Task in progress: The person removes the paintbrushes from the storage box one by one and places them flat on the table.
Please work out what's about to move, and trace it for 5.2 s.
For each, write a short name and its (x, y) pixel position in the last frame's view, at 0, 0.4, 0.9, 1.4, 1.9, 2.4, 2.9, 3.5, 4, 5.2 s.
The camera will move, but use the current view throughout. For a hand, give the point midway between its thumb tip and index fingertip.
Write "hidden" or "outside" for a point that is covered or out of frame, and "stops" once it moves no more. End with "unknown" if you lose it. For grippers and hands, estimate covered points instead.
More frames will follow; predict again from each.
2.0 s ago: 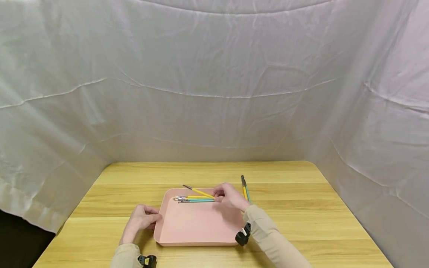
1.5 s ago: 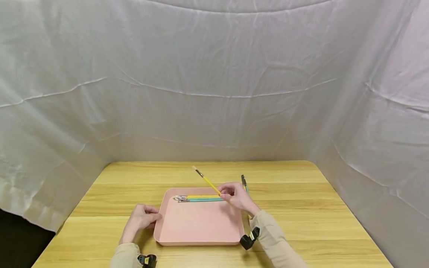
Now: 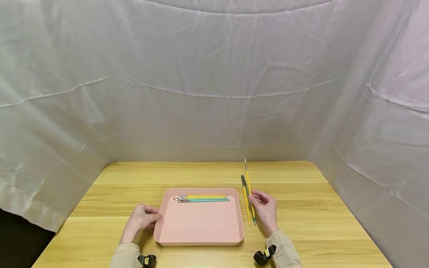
yellow paintbrush: (249, 188) (253, 194) (253, 198) (251, 199) (250, 199) stops
right hand: (251, 194) (254, 198) (254, 201) (254, 202) (253, 203) (251, 203) (250, 204) (251, 202) (247, 198) (218, 195)

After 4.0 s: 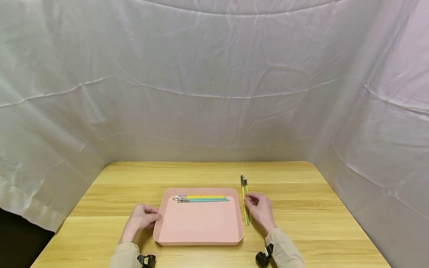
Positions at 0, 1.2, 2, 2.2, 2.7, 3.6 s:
right hand: (246, 198) (218, 195) (209, 199) (209, 200) (210, 201) (213, 203)

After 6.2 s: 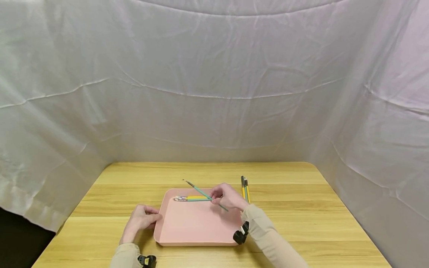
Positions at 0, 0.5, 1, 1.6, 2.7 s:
thin teal paintbrush: (206, 195) (211, 192) (219, 189) (231, 186) (254, 195)
right hand: (212, 201) (215, 199) (221, 195) (232, 191) (254, 198)

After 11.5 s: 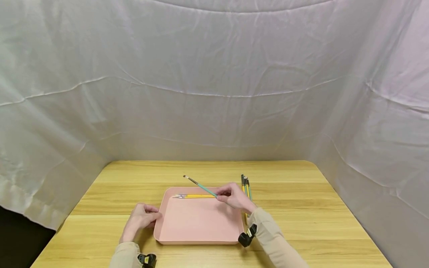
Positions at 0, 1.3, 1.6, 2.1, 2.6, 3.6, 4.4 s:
teal paintbrush: (210, 192) (226, 189) (232, 189) (244, 189) (253, 191) (254, 196) (253, 199)
right hand: (217, 197) (230, 195) (236, 194) (246, 195) (254, 195) (255, 199) (255, 201)

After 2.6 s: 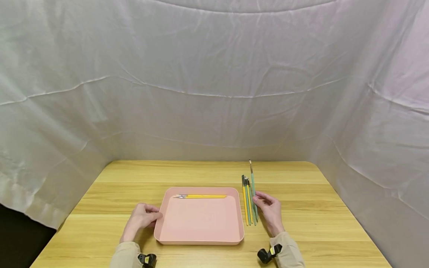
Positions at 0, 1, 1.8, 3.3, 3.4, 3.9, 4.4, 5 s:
right hand: (255, 196) (256, 200) (256, 202) (249, 197) (247, 197) (232, 194) (222, 193) (210, 195)

